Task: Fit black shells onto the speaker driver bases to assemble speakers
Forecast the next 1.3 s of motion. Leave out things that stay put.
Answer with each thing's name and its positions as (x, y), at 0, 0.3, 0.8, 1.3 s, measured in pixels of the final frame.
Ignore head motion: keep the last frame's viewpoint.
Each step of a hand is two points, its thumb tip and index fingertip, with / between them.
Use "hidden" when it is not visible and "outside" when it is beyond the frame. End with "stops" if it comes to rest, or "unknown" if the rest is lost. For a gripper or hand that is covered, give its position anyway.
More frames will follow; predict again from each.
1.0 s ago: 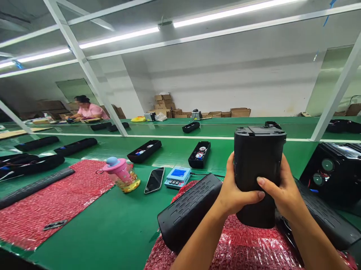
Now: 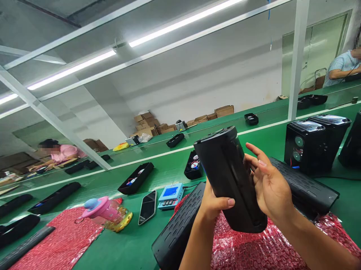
left hand: (236, 203)/(225, 161) (231, 204)/(230, 163) (225, 203)/(230, 166) (226, 204)/(225, 163)
right hand: (257, 160)/(245, 146) (249, 162)/(241, 144) (241, 169)/(236, 147) (227, 190)/(236, 144)

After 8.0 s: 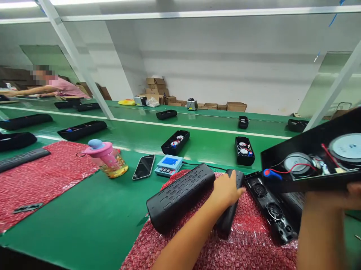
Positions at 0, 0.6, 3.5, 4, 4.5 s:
open black speaker driver base: (316, 159) (271, 154) (258, 185) (260, 185) (244, 161)
black curved speaker shell: (230, 202) (233, 219) stops
left hand: (244, 189)/(234, 172) (254, 185)/(253, 183) (256, 219)/(266, 211) (257, 217)/(267, 213) (239, 182)/(238, 182)
right hand: (337, 169)/(340, 160) (266, 169)/(273, 155) unknown

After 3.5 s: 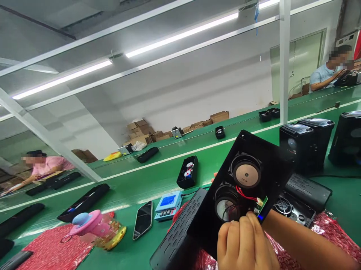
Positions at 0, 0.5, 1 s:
open black speaker driver base: (241, 191) (242, 191) (222, 174)
left hand: (248, 228)/(255, 215) (247, 225)/(256, 217) (223, 198)/(223, 198)

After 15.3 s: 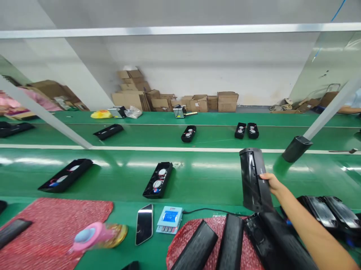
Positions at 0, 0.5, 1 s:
black assembled speaker: (256, 180) (252, 223) outside

